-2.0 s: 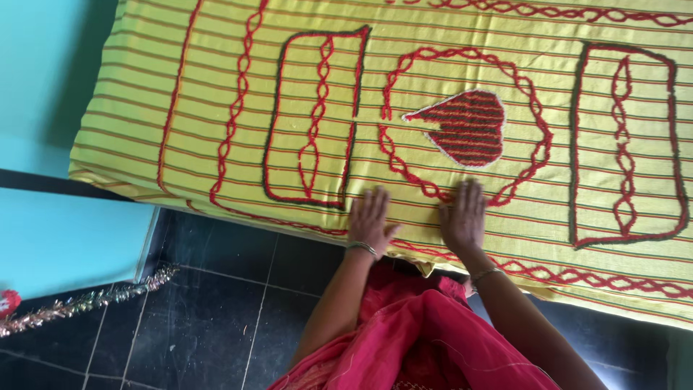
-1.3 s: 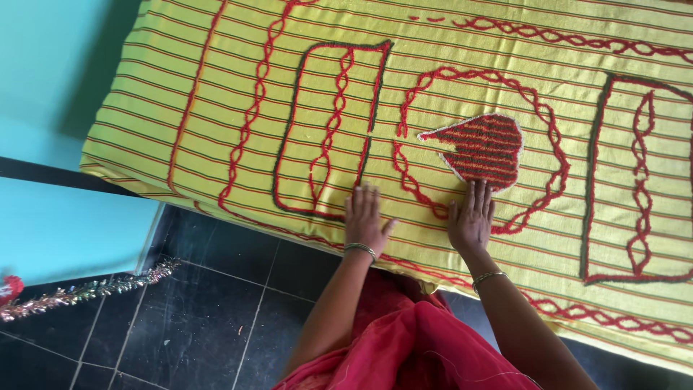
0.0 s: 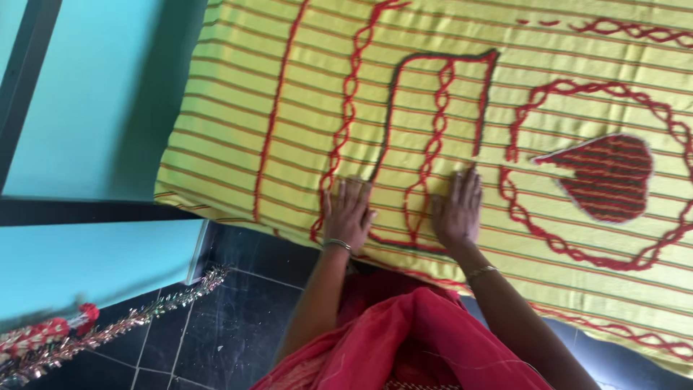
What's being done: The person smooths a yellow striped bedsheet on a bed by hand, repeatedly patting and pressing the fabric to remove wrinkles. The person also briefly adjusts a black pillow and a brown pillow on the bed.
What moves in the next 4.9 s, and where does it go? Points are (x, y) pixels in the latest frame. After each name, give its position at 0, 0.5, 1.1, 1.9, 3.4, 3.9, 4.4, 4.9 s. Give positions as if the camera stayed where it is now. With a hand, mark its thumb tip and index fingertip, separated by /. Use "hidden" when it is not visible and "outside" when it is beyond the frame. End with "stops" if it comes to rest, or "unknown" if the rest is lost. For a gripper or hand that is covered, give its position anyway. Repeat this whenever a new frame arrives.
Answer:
yellow striped bedsheet: (455, 152) (460, 159) (440, 141) (359, 139) (319, 96) (314, 99) (313, 100) (342, 115)
left hand: (375, 210)/(365, 180) (375, 215)/(362, 188) (319, 192)/(301, 167) (271, 170)/(266, 144) (208, 91)/(184, 87) (210, 98)/(186, 92) (220, 101)/(189, 91) (266, 141)/(256, 114)
right hand: (436, 196)/(460, 173) (410, 216)/(421, 188) (336, 194)/(350, 165) (304, 169)/(323, 143) (304, 50)/(335, 29) (232, 80)/(233, 49) (192, 94)/(192, 73) (286, 133)/(307, 107)

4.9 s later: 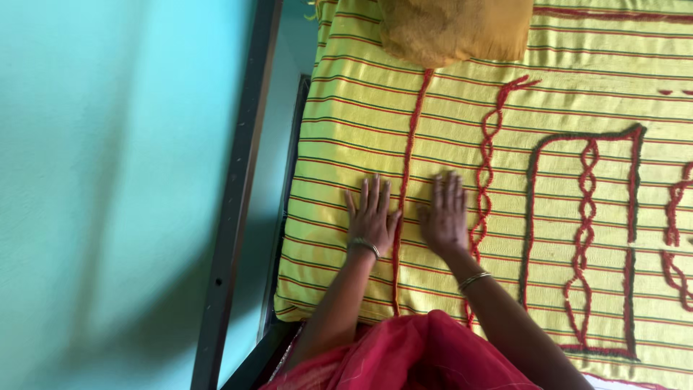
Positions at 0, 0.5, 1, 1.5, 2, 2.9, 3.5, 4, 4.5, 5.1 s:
yellow striped bedsheet: (493, 190) (524, 204) (568, 214) (635, 232) (637, 231) (577, 187) (590, 190) (657, 207) (690, 231) (681, 226)
left hand: (395, 209)/(382, 180) (314, 225)/(283, 216) (416, 270)/(407, 242) (494, 279)/(492, 253) (534, 304)/(531, 268) (557, 204)/(560, 168) (561, 225)/(562, 188) (602, 285)/(609, 250) (664, 321)/(668, 288) (687, 316)/outside
right hand: (417, 201)/(439, 173) (468, 243)/(493, 218) (457, 283)/(483, 250) (566, 300)/(596, 280) (647, 325)/(682, 308) (588, 213)/(601, 194) (575, 218)/(604, 192) (625, 286)/(649, 260) (685, 329)/outside outside

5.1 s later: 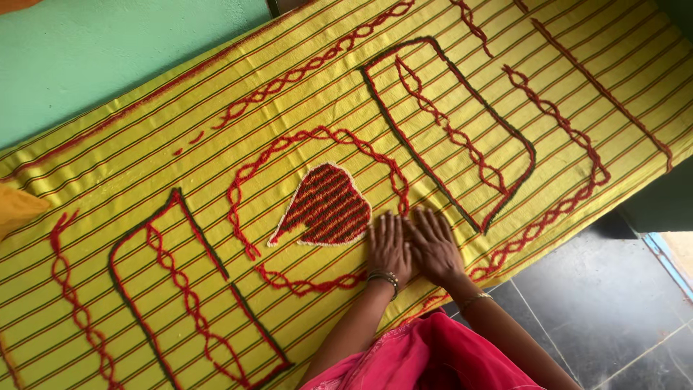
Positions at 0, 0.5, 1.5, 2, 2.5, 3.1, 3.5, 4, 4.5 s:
yellow striped bedsheet: (330, 195) (333, 184) (407, 170) (430, 158) (428, 136) (424, 118) (441, 124) (468, 123) (466, 126)
left hand: (407, 243)/(395, 215) (350, 195)/(329, 173) (453, 219)/(430, 197) (518, 208)/(496, 183) (480, 165)/(457, 144) (443, 138)/(421, 117) (444, 143)/(420, 125) (538, 161)/(508, 140) (562, 139)/(523, 119)
right hand: (408, 243)/(408, 214) (351, 199)/(348, 174) (468, 223)/(461, 195) (550, 189)/(563, 159) (526, 141)/(539, 114) (450, 126)/(445, 99) (516, 122)/(527, 91) (560, 155)/(567, 119) (608, 133)/(614, 107)

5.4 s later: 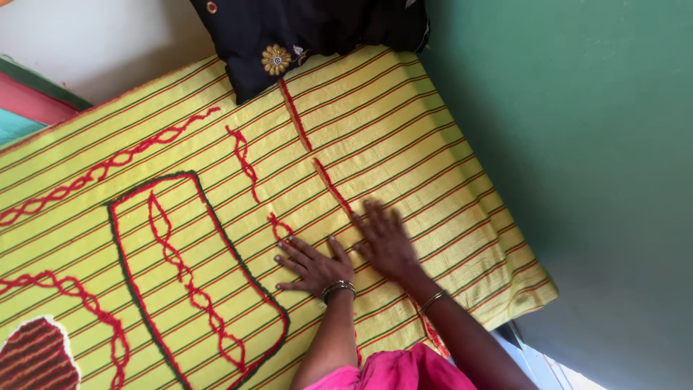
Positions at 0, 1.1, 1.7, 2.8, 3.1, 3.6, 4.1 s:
yellow striped bedsheet: (276, 227) (285, 214) (282, 223) (239, 249) (249, 238) (239, 231) (205, 255)
left hand: (331, 238)/(287, 238) (334, 236)/(291, 233) (331, 239)/(288, 237) (308, 255)/(295, 225) (276, 226)/(242, 203) (227, 201)/(195, 185) (207, 250)/(176, 231)
right hand: (359, 245)/(361, 211) (354, 210)/(362, 179) (408, 262)/(435, 234) (328, 249)/(342, 220) (328, 248)/(346, 220) (329, 251)/(345, 222) (331, 252)/(348, 222)

